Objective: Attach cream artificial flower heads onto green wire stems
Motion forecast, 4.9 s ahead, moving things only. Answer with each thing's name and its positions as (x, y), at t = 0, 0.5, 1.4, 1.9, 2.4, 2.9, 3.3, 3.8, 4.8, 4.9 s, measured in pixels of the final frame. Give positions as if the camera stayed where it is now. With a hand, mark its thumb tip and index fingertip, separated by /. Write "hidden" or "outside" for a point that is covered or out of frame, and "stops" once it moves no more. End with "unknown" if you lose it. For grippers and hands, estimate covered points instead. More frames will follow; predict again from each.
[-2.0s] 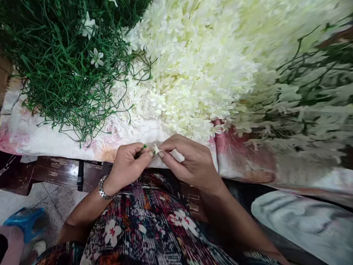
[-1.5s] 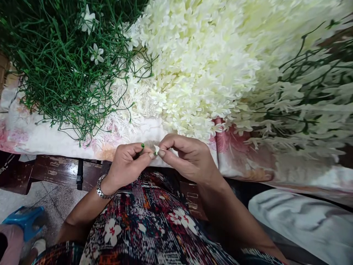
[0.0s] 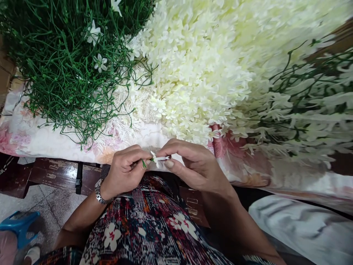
green wire stem: (145, 163) (147, 162) (124, 152) (127, 142) (140, 146) (132, 163) (136, 172) (108, 162) (130, 156) (135, 156)
cream flower head: (155, 159) (154, 158) (138, 173) (122, 182) (131, 188) (127, 194) (125, 194) (107, 198) (116, 192) (119, 190)
cream flower head: hidden hidden hidden hidden hidden (147, 151) (147, 157) (122, 153) (143, 153) (147, 155)
thin white stamen: hidden hidden hidden (207, 131) hidden hidden hidden (146, 141) (159, 141) (158, 142)
left hand: (147, 161)/(155, 162) (146, 160)/(153, 163) (124, 138)/(130, 137) (139, 137)/(140, 136) (158, 144)/(154, 147) (142, 154)/(146, 153) (142, 158)/(149, 155) (119, 152)/(119, 155) (135, 154)/(140, 156) (139, 154)/(146, 157)
right hand: (166, 163)/(158, 159) (162, 159)/(155, 159) (195, 133)/(191, 129) (198, 124)/(195, 125) (163, 150)/(161, 146) (152, 153)/(151, 152) (152, 157)/(151, 156) (142, 145)/(142, 142) (157, 143)/(160, 143) (155, 141)/(159, 144)

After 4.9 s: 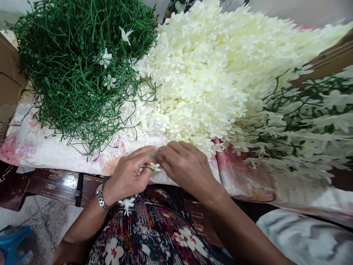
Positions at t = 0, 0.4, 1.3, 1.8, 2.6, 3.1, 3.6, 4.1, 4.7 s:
green wire stem: (143, 169) (148, 165) (140, 167) (147, 179) (132, 170) (128, 172) (131, 171) (125, 166) (133, 170)
cream flower head: (127, 204) (130, 201) (130, 207) (131, 206) (128, 206) (124, 208) (126, 208) (123, 206) (127, 211)
cream flower head: (155, 168) (154, 165) (150, 158) (153, 162) (151, 165) (150, 168) (150, 168) (148, 167) (155, 168)
thin white stamen: (165, 155) (162, 157) (155, 161) (156, 165) hidden hidden hidden (154, 168) (160, 166)
left hand: (147, 167)/(154, 171) (145, 165)/(154, 165) (148, 160)/(150, 161) (150, 169)/(155, 169) (147, 166)/(151, 166) (146, 168)/(149, 167) (149, 168)/(152, 167) (146, 165)/(146, 164) (153, 167)/(153, 168)
right hand: (162, 154)/(165, 157) (159, 152)/(162, 154) (161, 165)/(155, 164) (161, 165)/(155, 167) (159, 169)/(154, 168) (159, 172)/(154, 172) (157, 169)/(153, 170) (157, 175)/(152, 168) (159, 170)/(155, 160)

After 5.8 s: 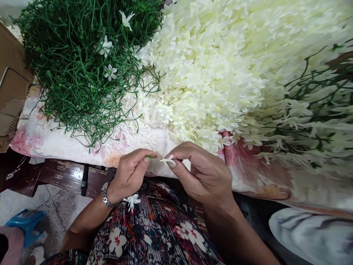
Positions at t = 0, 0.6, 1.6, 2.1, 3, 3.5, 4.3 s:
green wire stem: (148, 157) (156, 161) (157, 161) (157, 163) (157, 163) (155, 159) (148, 159)
cream flower head: (132, 200) (136, 199) (133, 197) (128, 195) (132, 196) (129, 196) (126, 194)
cream flower head: (168, 159) (164, 162) (162, 159) (163, 163) (162, 161) (159, 158) (154, 159)
left hand: (149, 158)/(158, 158) (151, 165)/(162, 159) (156, 163)/(155, 173) (157, 165)/(156, 175) (156, 164)/(146, 176) (155, 161)/(147, 173) (148, 161)/(154, 164)
right hand: (170, 162)/(170, 160) (170, 165)/(166, 163) (165, 163)/(163, 164) (166, 166)/(162, 167) (166, 163)/(163, 166) (164, 159)/(160, 161) (160, 168)/(158, 149)

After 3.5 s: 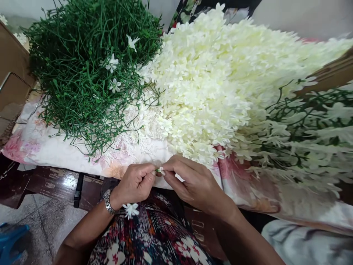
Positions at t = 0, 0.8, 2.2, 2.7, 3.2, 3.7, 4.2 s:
green wire stem: (157, 171) (150, 171) (150, 174) (154, 175) (156, 175) (155, 174) (149, 176)
cream flower head: (131, 211) (128, 208) (131, 207) (134, 209) (136, 211) (134, 208) (123, 216)
cream flower head: (161, 171) (156, 171) (153, 172) (159, 176) (161, 176) (158, 173) (155, 174)
left hand: (156, 174)/(149, 185) (151, 173)/(156, 176) (151, 173)/(145, 184) (155, 179)/(158, 183) (155, 178)/(159, 180) (155, 176)/(153, 184) (152, 175)/(153, 183)
right hand: (166, 172)/(162, 174) (163, 182)/(161, 162) (160, 176)/(154, 177) (167, 185)/(163, 180) (168, 179)/(162, 177) (164, 176)/(160, 176) (170, 186)/(167, 176)

